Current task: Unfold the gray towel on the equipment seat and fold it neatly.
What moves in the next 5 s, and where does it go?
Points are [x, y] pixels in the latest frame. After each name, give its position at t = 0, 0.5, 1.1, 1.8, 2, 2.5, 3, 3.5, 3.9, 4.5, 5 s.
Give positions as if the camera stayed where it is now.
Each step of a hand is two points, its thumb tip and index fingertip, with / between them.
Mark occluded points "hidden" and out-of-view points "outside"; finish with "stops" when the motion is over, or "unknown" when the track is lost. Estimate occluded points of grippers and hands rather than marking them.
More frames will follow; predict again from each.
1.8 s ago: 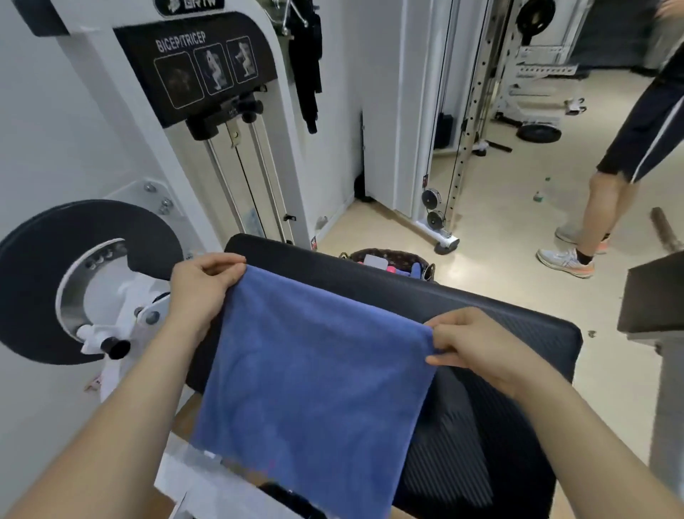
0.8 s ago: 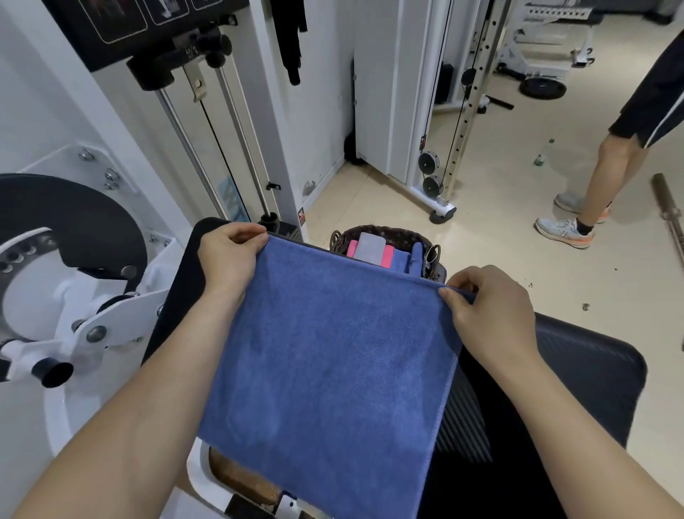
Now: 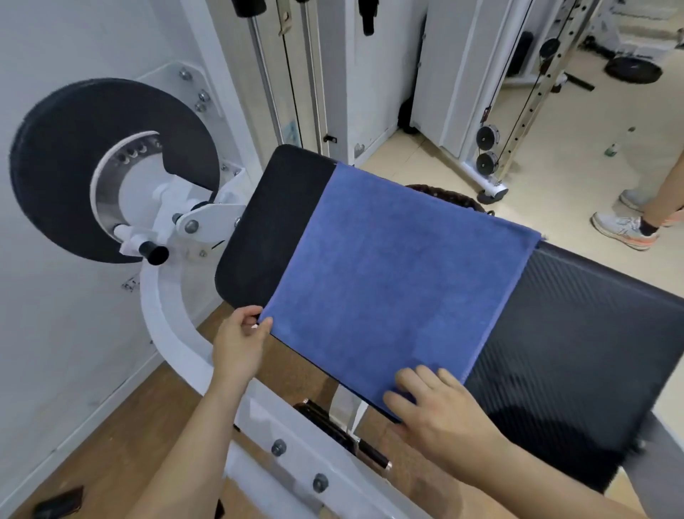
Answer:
blue microfiber towel: [398, 280] [398, 282] [396, 285] [402, 250] [403, 247] [405, 251] [406, 253] [356, 139] [357, 263] [368, 292] [381, 286]
left hand: [269, 317]/[264, 311] [262, 312]/[256, 311] [256, 322]/[266, 309] [307, 179]/[311, 176] [319, 172]/[320, 172] [327, 173]/[324, 177] [333, 191]/[340, 184] [233, 201]/[243, 186] [323, 371]/[341, 351] [356, 385]/[358, 349] [291, 338]/[280, 331]
right hand: [401, 423]/[404, 411] [423, 417]/[409, 411] [430, 428]/[421, 428] [506, 235]/[496, 229] [511, 223]/[498, 219] [508, 226]/[506, 233] [514, 236]/[513, 234] [485, 73]/[472, 86] [445, 203]/[425, 199] [451, 241]/[435, 219] [349, 317]/[335, 279]

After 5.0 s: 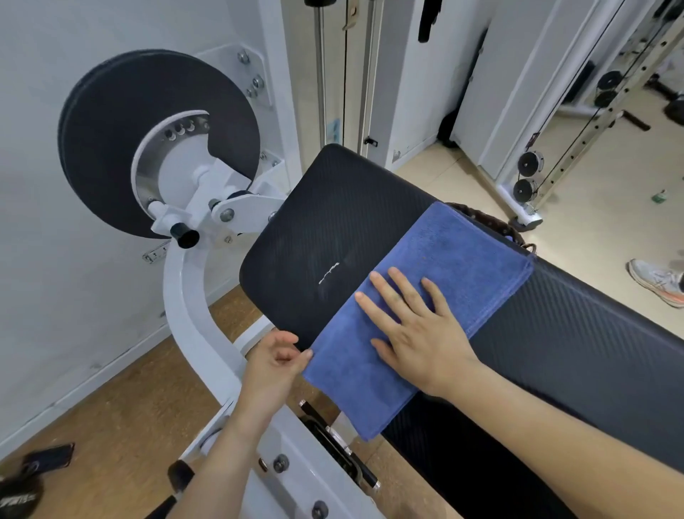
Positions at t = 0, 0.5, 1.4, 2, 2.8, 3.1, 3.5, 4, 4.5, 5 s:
blue microfiber towel: [415, 310] [426, 308] [425, 309] [401, 351] [408, 310] [415, 313] [415, 303] [408, 306] [411, 307] [402, 382]
left hand: [311, 348]/[300, 338] [330, 381]/[341, 339] [340, 380]/[346, 374] [339, 419]/[354, 423] [398, 256]/[400, 244] [407, 265]/[411, 246] [425, 326]/[425, 278] [374, 360]/[392, 320] [380, 349]/[398, 324] [366, 372]/[379, 357]
right hand: [377, 338]/[367, 295] [385, 340]/[377, 309] [362, 400]/[368, 388] [386, 439]/[393, 443] [457, 272]/[449, 270] [454, 278]/[455, 271] [426, 322]/[412, 292] [413, 339]/[414, 298] [434, 363]/[432, 342] [443, 400]/[444, 392]

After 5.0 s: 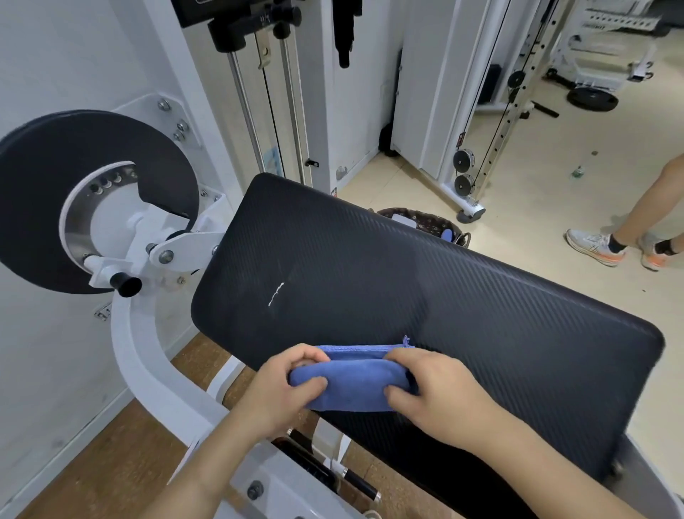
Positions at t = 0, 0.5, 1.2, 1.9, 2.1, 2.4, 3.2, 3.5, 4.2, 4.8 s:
blue microfiber towel: [353, 380] [356, 370] [358, 365] [376, 329] [359, 336] [384, 362] outside hidden outside outside
left hand: [321, 379]/[330, 362] [329, 347]/[332, 338] [354, 380]/[351, 370] [354, 344]/[355, 328] [373, 329]/[363, 313] [368, 355]/[313, 277] outside unknown
right hand: [389, 387]/[390, 381] [393, 375]/[379, 341] [401, 378]/[390, 372] [380, 361]/[397, 289] [387, 365]/[384, 304] [407, 382]/[394, 329] outside outside outside outside

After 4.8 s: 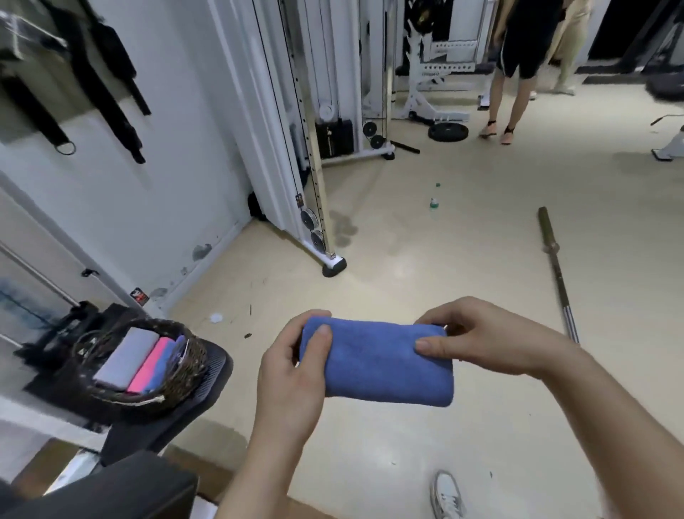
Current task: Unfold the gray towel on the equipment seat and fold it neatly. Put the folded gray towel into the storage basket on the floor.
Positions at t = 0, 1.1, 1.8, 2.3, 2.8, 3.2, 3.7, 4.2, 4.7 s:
blue microfiber towel: [378, 362] [194, 296] [137, 308] [135, 340] [145, 358] [146, 356] [149, 358] [153, 355] [145, 352]
left hand: [326, 325]/[337, 316] [164, 319]/[163, 308] [150, 379]/[154, 375] [156, 385]/[151, 381] [154, 364]/[160, 373] [139, 364]/[133, 369] [143, 363]/[118, 366] [148, 369]/[127, 366] [140, 364]/[123, 357]
right hand: [415, 340]/[413, 350] [208, 278]/[201, 271] [151, 294]/[141, 293] [150, 322]/[142, 319] [150, 339]/[141, 343] [149, 338]/[134, 343] [156, 344]/[124, 344] [147, 345]/[130, 347] [134, 334]/[135, 340]

